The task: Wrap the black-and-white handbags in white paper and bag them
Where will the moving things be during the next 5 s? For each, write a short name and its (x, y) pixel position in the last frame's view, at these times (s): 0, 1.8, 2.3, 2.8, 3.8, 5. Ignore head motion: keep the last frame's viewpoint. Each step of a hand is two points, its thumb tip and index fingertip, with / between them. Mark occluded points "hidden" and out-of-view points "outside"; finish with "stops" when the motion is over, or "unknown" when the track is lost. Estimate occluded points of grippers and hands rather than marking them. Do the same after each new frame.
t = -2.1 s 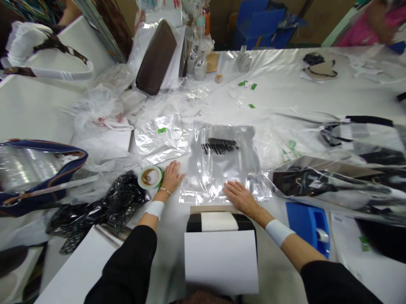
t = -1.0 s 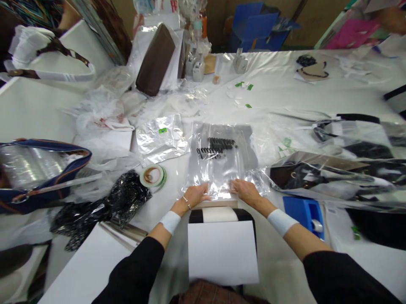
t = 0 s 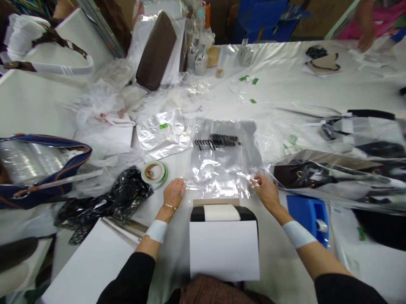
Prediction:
black-and-white handbag: (223, 220) (223, 220) (223, 220) (223, 220) (225, 234) (221, 216)
white paper sheet: (224, 250) (224, 250) (224, 250) (224, 250) (226, 266) (225, 244)
clear printed plastic bag: (221, 160) (224, 168) (225, 170) stops
left hand: (182, 185)/(184, 186) (193, 200)/(189, 205) (186, 207)/(190, 213) (185, 211)/(187, 209) (206, 219)/(197, 203) (198, 216)/(196, 221)
right hand: (251, 180)/(254, 181) (252, 207)/(257, 209) (260, 215)/(259, 219) (266, 225)/(266, 231) (248, 228)/(247, 212) (254, 221)/(264, 232)

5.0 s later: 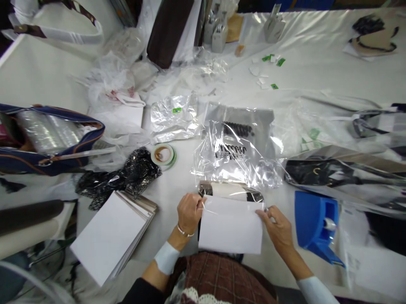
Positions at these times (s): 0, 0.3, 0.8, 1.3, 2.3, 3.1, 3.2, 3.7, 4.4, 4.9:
black-and-white handbag: (231, 199) (231, 199) (231, 203) (230, 203) (229, 209) (229, 241) (233, 260) (252, 260) (253, 260) (242, 253)
white paper sheet: (231, 225) (231, 225) (230, 229) (229, 229) (224, 233) (230, 248) (236, 247) (260, 249) hidden hidden
brown-backed paper sheet: (228, 189) (228, 189) (226, 184) (230, 184) hidden hidden hidden hidden (253, 242) (246, 230)
clear printed plastic bag: (235, 160) (235, 173) (234, 171) (233, 168) (229, 206) (231, 251) (238, 270) (259, 285) (252, 269) (243, 258)
left hand: (204, 199)/(202, 204) (198, 222)/(199, 220) (194, 209)/(201, 198) (196, 200)/(200, 193) (185, 245)/(190, 237) (180, 289)/(180, 294) (174, 285)/(177, 285) (172, 254)/(178, 238) outside/(261, 301) outside
right hand: (259, 211)/(268, 222) (267, 236)/(259, 229) (257, 215)/(254, 205) (256, 212)/(252, 206) (257, 260)/(255, 251) unknown

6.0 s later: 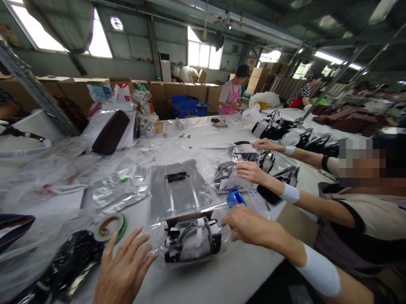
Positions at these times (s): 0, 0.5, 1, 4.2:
black-and-white handbag: (192, 240) (190, 243) (188, 244) (216, 148)
brown-backed paper sheet: (189, 218) (181, 221) hidden hidden
clear printed plastic bag: (192, 236) (187, 242) (188, 243) (215, 149)
right hand: (231, 240)/(223, 229) (202, 246)/(186, 209) (194, 244)/(191, 235) unknown

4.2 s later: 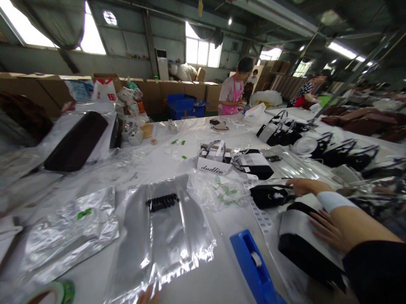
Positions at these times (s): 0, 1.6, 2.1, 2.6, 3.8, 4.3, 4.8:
black-and-white handbag: hidden (297, 248) outside outside outside outside outside
clear printed plastic bag: hidden (165, 228) (161, 238) stops

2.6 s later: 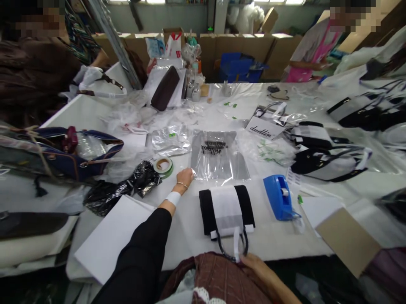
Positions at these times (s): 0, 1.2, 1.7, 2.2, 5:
black-and-white handbag: (226, 210) (229, 212) (225, 210) (225, 210) (210, 198)
brown-backed paper sheet: (113, 236) (96, 252) (104, 253) (114, 208) hidden
left hand: (191, 174)/(191, 174) (134, 239)/(139, 231) (136, 238)/(138, 230) (113, 205)/(102, 199) unknown
right hand: (238, 258)/(240, 265) (246, 227)/(249, 234) (249, 210)/(248, 210) (241, 208)/(240, 207) (241, 202)/(237, 207)

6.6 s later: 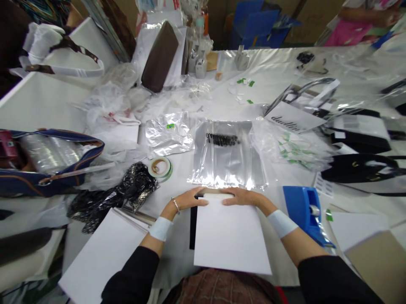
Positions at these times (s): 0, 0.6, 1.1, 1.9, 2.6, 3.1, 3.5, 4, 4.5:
black-and-white handbag: (219, 215) (221, 225) (226, 222) (224, 220) (225, 222) (226, 209) stops
brown-backed paper sheet: hidden (210, 197) (217, 200) (219, 200) (219, 199) (222, 197) stops
white paper sheet: (230, 236) (238, 247) (242, 246) (224, 244) (229, 246) (229, 238) stops
left hand: (207, 203)/(206, 187) (208, 220)/(203, 199) (214, 216)/(211, 196) (207, 208)/(209, 195) (200, 212)/(196, 199) (202, 186)/(204, 180) (208, 182)/(207, 182) (216, 175)/(216, 176) (221, 174)/(218, 175)
right hand: (224, 203)/(220, 190) (219, 197)/(218, 195) (222, 199)/(219, 201) (247, 203)/(241, 201) (241, 207)/(240, 203) (247, 189)/(243, 185) (241, 185)/(236, 184) (242, 178)/(240, 180) (235, 178)/(233, 176)

